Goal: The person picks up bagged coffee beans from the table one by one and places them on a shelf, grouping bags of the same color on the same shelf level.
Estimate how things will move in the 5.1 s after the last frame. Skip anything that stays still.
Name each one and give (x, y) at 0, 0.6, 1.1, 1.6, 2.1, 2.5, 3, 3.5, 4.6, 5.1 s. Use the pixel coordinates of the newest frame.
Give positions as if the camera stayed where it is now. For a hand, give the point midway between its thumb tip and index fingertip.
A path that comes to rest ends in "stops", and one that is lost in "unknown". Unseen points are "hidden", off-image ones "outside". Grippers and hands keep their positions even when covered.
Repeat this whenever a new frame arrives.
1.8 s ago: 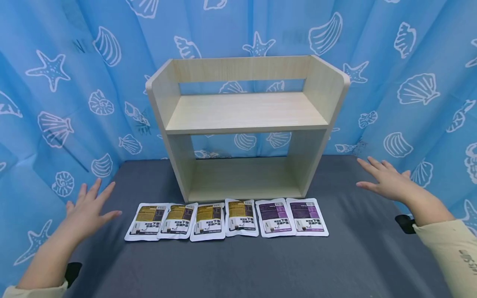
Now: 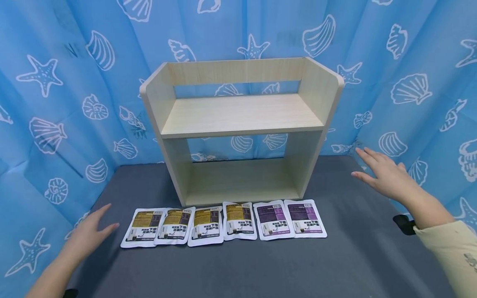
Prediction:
left hand: (117, 215) (123, 223) stops
right hand: (357, 160) (362, 133) (354, 104) (343, 88) (339, 89) (338, 89) stops

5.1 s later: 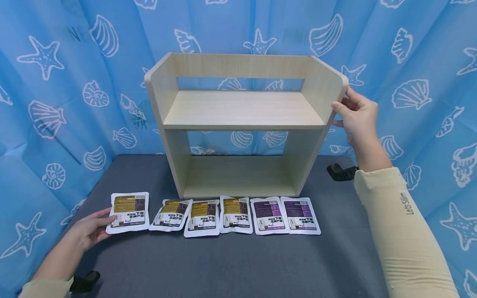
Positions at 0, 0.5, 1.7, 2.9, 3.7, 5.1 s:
yellow and white coffee bag: hidden hidden (142, 206) (161, 193) (172, 177) (190, 154)

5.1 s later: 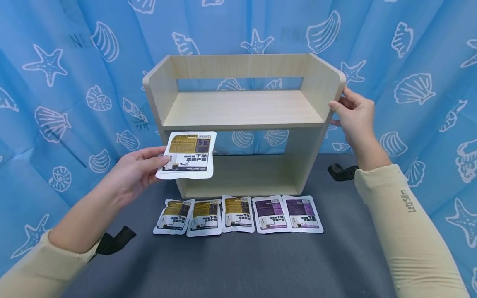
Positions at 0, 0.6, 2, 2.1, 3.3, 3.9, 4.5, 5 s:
yellow and white coffee bag: (189, 155) (191, 141) (218, 119) (220, 118) (235, 113) (241, 109) (252, 104) (263, 103)
left hand: (174, 152) (177, 139) (202, 116) (203, 116) (221, 108) (231, 105) (241, 100) (253, 97)

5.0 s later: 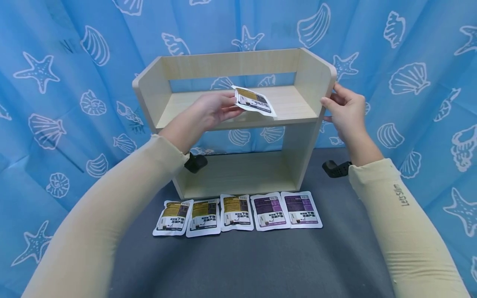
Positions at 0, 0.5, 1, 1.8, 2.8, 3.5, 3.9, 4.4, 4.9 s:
yellow and white coffee bag: (253, 101) (265, 99) (271, 99) (280, 100) (287, 99) stops
left hand: (244, 95) (253, 94) (259, 96) (268, 95) (275, 98) (266, 97) (258, 102) (236, 121) (219, 140)

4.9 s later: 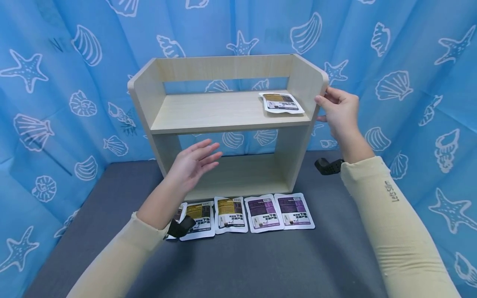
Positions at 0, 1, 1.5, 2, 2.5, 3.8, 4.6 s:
yellow and white coffee bag: (171, 223) (171, 223) (171, 223) (171, 223) (171, 223) (171, 223) (162, 218)
left hand: (215, 142) (183, 169) (173, 179) (167, 187) (154, 194) (146, 209) (152, 222)

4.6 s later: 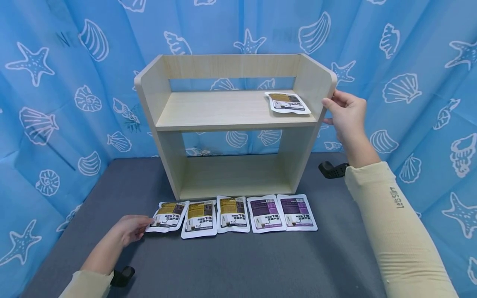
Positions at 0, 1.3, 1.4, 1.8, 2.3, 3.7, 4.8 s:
yellow and white coffee bag: (168, 216) (171, 214) (171, 213) (171, 212) (173, 208) (181, 195) (188, 179)
left hand: (155, 219) (162, 217) (161, 216) (160, 217) (161, 214) (167, 198) (172, 183)

